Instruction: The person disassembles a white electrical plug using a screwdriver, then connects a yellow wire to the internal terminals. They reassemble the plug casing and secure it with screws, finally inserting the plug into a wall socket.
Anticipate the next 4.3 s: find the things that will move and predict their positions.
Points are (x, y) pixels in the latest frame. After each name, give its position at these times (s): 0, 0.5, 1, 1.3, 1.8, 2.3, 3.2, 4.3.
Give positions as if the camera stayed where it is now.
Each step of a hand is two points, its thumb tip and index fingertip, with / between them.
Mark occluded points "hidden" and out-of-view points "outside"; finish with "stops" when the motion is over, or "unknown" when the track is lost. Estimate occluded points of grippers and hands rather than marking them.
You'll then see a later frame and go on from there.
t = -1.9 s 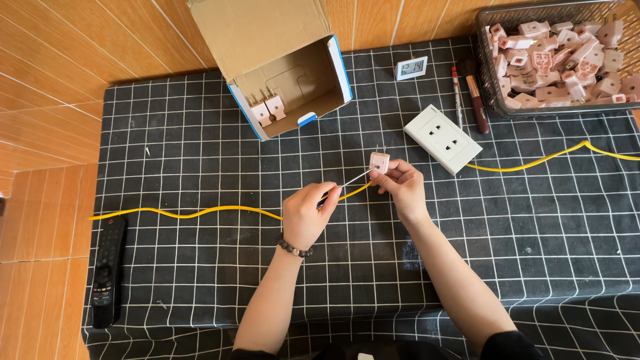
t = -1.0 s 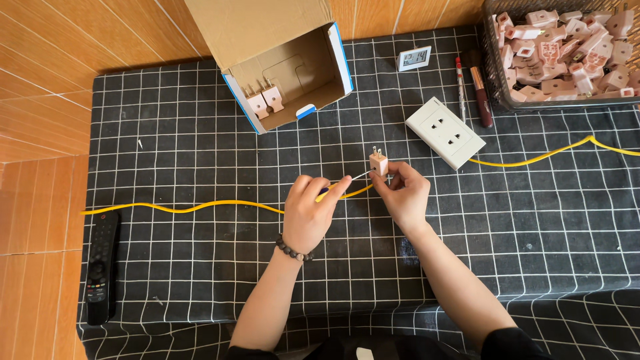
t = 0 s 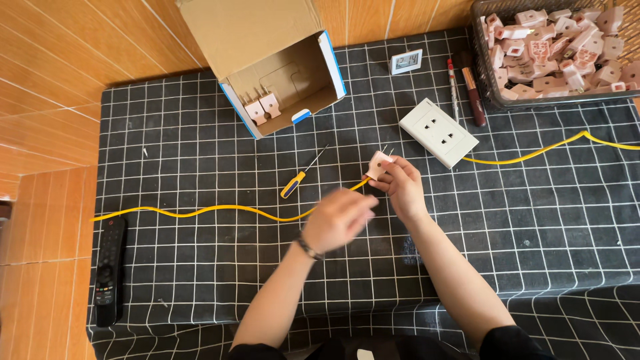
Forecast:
pale pink plug with yellow wire: (379, 166) (362, 170) (347, 181) (346, 181) (343, 182) (350, 186) (359, 174) (360, 179)
white socket box with yellow wire: (438, 133) (438, 133) (438, 133) (436, 131) (377, 172) (369, 183) stops
left hand: (368, 208)/(373, 199) (359, 193)/(345, 165) (350, 192)/(346, 172) (349, 191)/(345, 172) (344, 191)/(340, 172) (351, 192)/(352, 175) (362, 185)/(364, 169) (365, 193)/(362, 170)
right hand: (384, 162)/(381, 162) (369, 173)/(361, 174) (402, 148)/(415, 148) (412, 148)/(455, 119) (372, 198)/(375, 150) (370, 208)/(361, 162) (368, 209)/(367, 164) (370, 208)/(367, 166)

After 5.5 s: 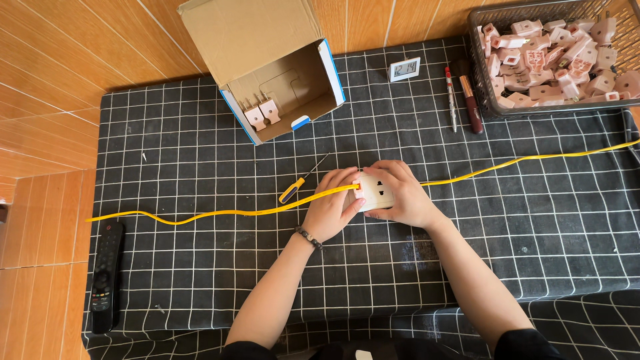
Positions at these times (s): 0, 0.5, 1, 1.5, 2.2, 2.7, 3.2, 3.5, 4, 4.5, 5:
pale pink plug with yellow wire: (358, 186) (358, 186) (359, 186) (359, 185) (371, 189) (378, 186) (379, 186) (381, 178) stops
left hand: (362, 200)/(361, 176) (363, 200)/(360, 172) (361, 200)/(357, 170) (365, 198)/(362, 174) (378, 199)/(372, 178) (382, 196)/(375, 178) (371, 215)/(373, 178) (368, 208)/(356, 160) (369, 207)/(357, 160) (370, 204)/(350, 153) (370, 203)/(352, 154)
right hand: (369, 215)/(367, 168) (368, 216)/(366, 166) (368, 215)/(365, 169) (368, 216)/(369, 163) (367, 215)/(376, 155) (369, 215)/(382, 152) (376, 217)/(375, 157) (372, 213)/(378, 150) (375, 209)/(380, 151) (373, 208)/(381, 154) (372, 209)/(375, 160)

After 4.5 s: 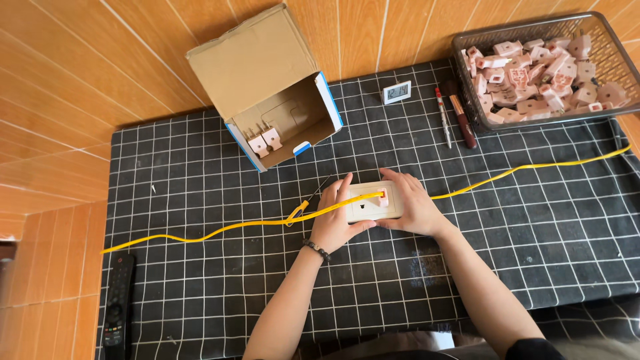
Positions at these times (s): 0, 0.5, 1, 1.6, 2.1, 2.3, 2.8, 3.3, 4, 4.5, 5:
left hand: (374, 222)/(351, 174) (374, 222)/(353, 176) (372, 222)/(354, 175) (373, 224)/(360, 184) stops
right hand: (378, 227)/(381, 174) (377, 227)/(376, 179) (377, 226)/(376, 179) (378, 226)/(376, 180) (377, 225)/(372, 183) (377, 226)/(373, 181) stops

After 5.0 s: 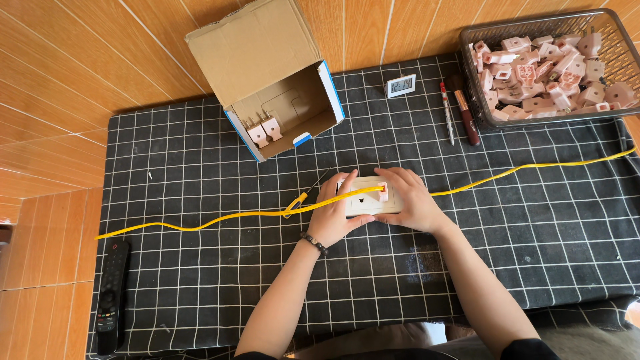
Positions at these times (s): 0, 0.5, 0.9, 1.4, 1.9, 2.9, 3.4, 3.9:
pale pink plug with yellow wire: (383, 191) (383, 191) (383, 191) (383, 191) (383, 190) (370, 175) (380, 179) (388, 161)
white socket box with yellow wire: (372, 195) (372, 195) (372, 195) (372, 196) (372, 196) (429, 153) stops
left hand: (372, 217)/(357, 173) (372, 218)/(358, 174) (372, 218)/(358, 177) (372, 219)/(359, 177) (386, 225)/(395, 201) (383, 217)/(365, 176) (388, 226)/(378, 184) (325, 195)/(327, 190)
right hand: (376, 221)/(375, 171) (376, 220)/(375, 173) (376, 221)/(375, 172) (376, 220)/(374, 174) (376, 220)/(375, 175) (413, 172)/(445, 144) (391, 180)/(366, 182) (393, 163)/(378, 156)

